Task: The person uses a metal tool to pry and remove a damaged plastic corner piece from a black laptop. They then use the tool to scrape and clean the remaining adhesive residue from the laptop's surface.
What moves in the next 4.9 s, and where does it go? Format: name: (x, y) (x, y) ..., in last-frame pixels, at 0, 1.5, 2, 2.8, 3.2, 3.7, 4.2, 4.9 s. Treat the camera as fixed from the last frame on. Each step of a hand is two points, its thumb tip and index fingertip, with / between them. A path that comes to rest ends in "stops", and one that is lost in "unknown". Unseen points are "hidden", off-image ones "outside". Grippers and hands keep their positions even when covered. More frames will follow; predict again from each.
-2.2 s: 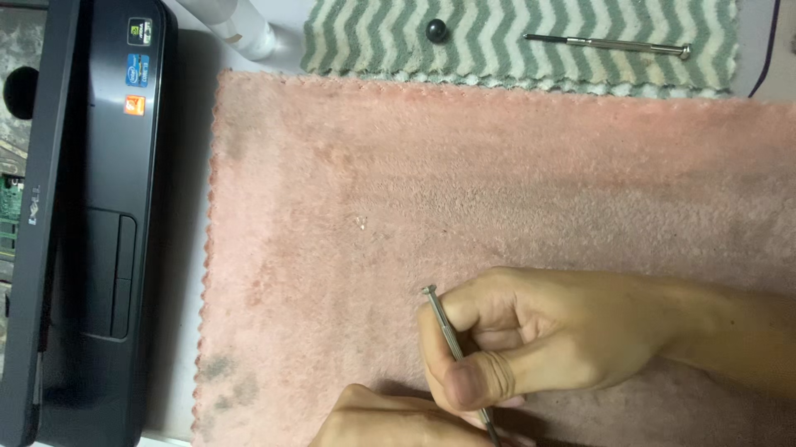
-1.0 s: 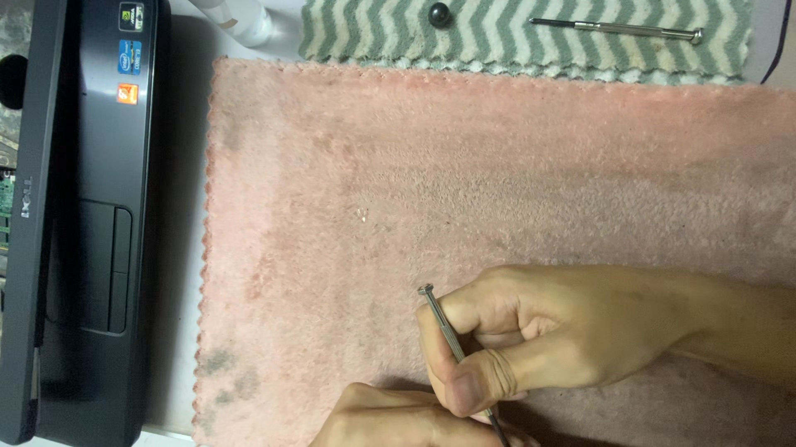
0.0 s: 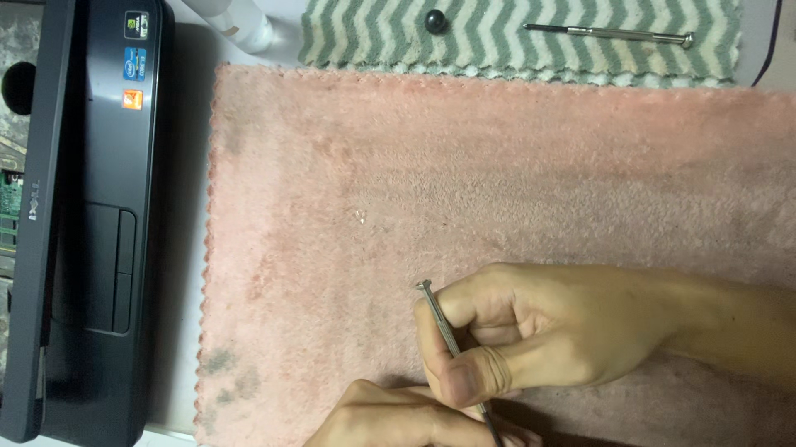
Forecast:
silver precision flathead screwdriver: (455, 353) (520, 276) outside outside outside outside (519, 406) (513, 445)
left hand: (498, 441)/outside outside/(507, 446) outside/(505, 439) outside outside/(499, 445) outside/(501, 381) outside/(497, 388) outside/(498, 383)
right hand: (442, 400)/(461, 406) (499, 325)/(471, 339) outside outside (531, 444)/(528, 428) outside/(460, 441) (542, 419)/(556, 429) (508, 415)/(534, 431)

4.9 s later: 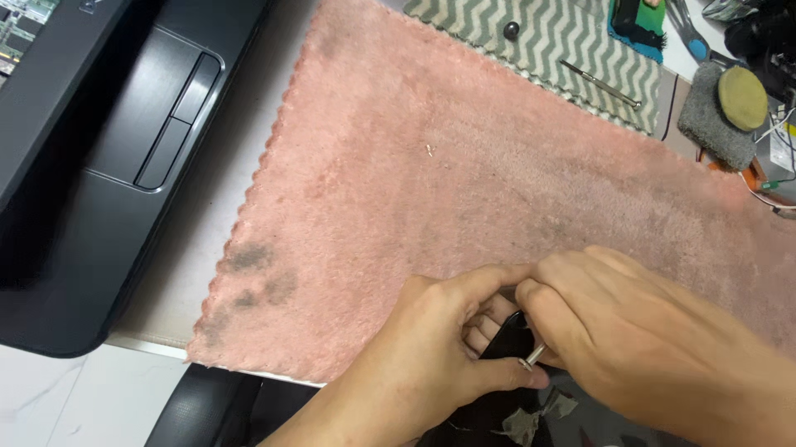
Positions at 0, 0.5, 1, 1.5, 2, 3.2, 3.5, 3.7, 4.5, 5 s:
silver precision flathead screwdriver: (537, 353) (562, 364) (603, 365) (542, 362) (563, 360) (620, 372) (585, 385) (572, 391) (589, 380) (598, 391)
black Dell laptop lid: (566, 420) (576, 419) (578, 411) (570, 421) (574, 419) (571, 411) (583, 426) (590, 430) (604, 441) outside
left hand: (551, 391)/(549, 288) (548, 398)/(551, 283) (548, 392)/(546, 283) (544, 387)/(546, 283) (549, 392)/(544, 281) (555, 396)/(553, 287) (554, 391)/(549, 289) (554, 396)/(549, 289) (546, 341)/(554, 325) (534, 334)/(544, 336)
right hand: (536, 327)/(554, 340) (537, 337)/(548, 346) (561, 339)/(548, 306) (537, 330)/(523, 313) (561, 348)/(546, 333) (552, 356)/(563, 324) (546, 348)/(523, 333) (537, 347)/(533, 336) (539, 341)/(538, 330) (544, 353)/(543, 345)

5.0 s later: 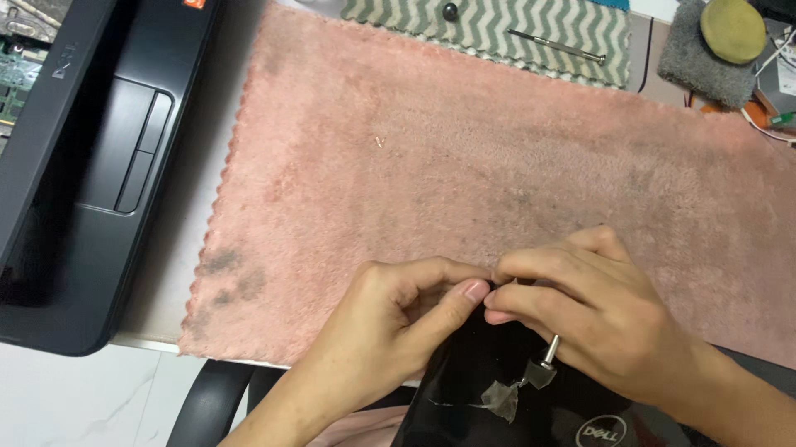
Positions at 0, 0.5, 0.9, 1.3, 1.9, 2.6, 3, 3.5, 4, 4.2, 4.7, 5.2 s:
silver precision flathead screwdriver: (553, 346) (753, 290) (654, 309) (621, 389) (535, 356) (561, 369) (593, 396) (571, 396) (548, 396) (563, 405) (581, 424) hidden
black Dell laptop lid: (585, 404) (604, 387) (607, 381) (571, 385) (666, 382) (494, 373) (576, 369) (638, 366) (668, 396) (672, 394) (676, 392) (633, 386)
torn scrap of clear plastic film: hidden (490, 303) (489, 296) (491, 293) (489, 297) (497, 302) (511, 318) (514, 325) (501, 324) (504, 327) (509, 341) hidden
left hand: (483, 297)/(501, 299) (481, 325)/(505, 297) (482, 360)/(493, 262) (446, 268)/(394, 277) (436, 253)/(510, 308) (468, 312)/(492, 310) (470, 313)/(492, 314) (469, 321)/(488, 324) (475, 329)/(476, 333) (477, 324)/(476, 336) (476, 323)/(467, 343) (458, 305)/(451, 326)
right hand: (501, 315)/(498, 307) (795, 287)/(686, 254) (696, 351)/(645, 329) (540, 340)/(531, 348) (468, 325)/(505, 333) (504, 322)/(508, 357) (519, 338)/(517, 371) (535, 391)/(512, 390) (485, 345)/(527, 393) (497, 352)/(523, 400) (506, 355)/(527, 412) unknown

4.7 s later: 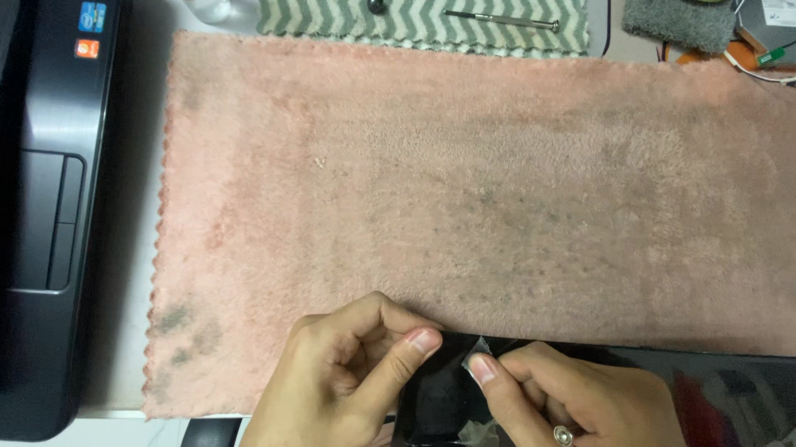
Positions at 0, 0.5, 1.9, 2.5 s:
silver precision flathead screwdriver: (562, 435) hidden (574, 405) (601, 408)
black Dell laptop lid: (659, 391) (614, 387) (625, 402) (596, 383)
torn scrap of clear plastic film: (478, 354) hidden (481, 348) (507, 360)
left hand: (437, 343)/(433, 364) (418, 324)/(415, 347) outside/(482, 331) (470, 401)/(476, 330)

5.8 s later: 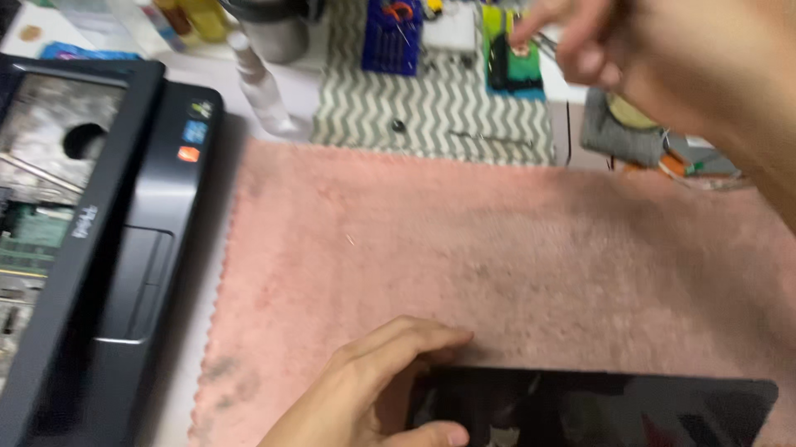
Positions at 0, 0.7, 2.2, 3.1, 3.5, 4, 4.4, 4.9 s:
silver precision flathead screwdriver: (550, 45) (604, 398) outside outside (556, 427) (532, 427) (540, 435) outside
black Dell laptop lid: (597, 412) outside outside (582, 441) (590, 443) (583, 439) outside (575, 438)
left hand: (468, 443)/(471, 349) (487, 366)/(489, 387) (446, 380)/(455, 374) (448, 375)/(456, 367) (457, 377)/(463, 370) (459, 385)/(457, 374) (456, 399)/(457, 384) (445, 388)/(444, 372)
right hand: outside/(587, 106) outside/(608, 393) outside outside (483, 427)/(531, 445) (482, 420)/outside (490, 431)/outside outside

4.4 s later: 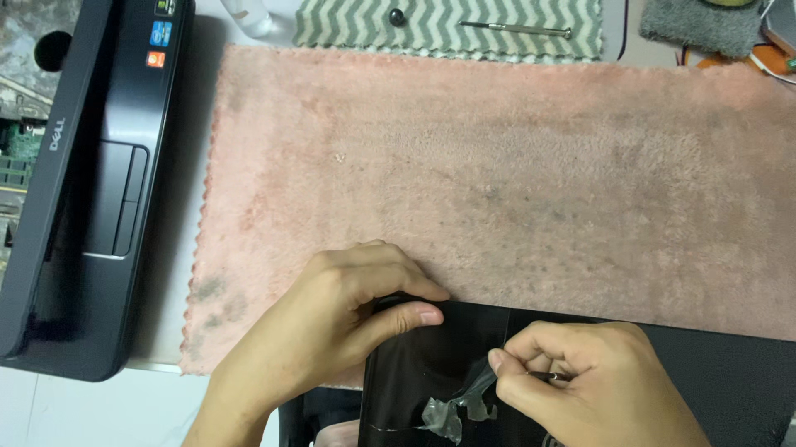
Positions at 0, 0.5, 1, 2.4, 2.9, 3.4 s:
silver precision flathead screwdriver: (553, 376) (586, 410) (654, 332) hidden hidden hidden
black Dell laptop lid: (585, 391) (584, 381) (578, 393) (401, 416) (413, 418) (446, 404)
left hand: (442, 327)/(449, 313) (431, 314)/(435, 299) (499, 333)/(490, 321) (387, 443)/(382, 427) outside/(379, 423) (422, 417)/(365, 426)
right hand: (497, 368)/(512, 407) (511, 386)/(538, 425) (595, 332)/(584, 325) unknown

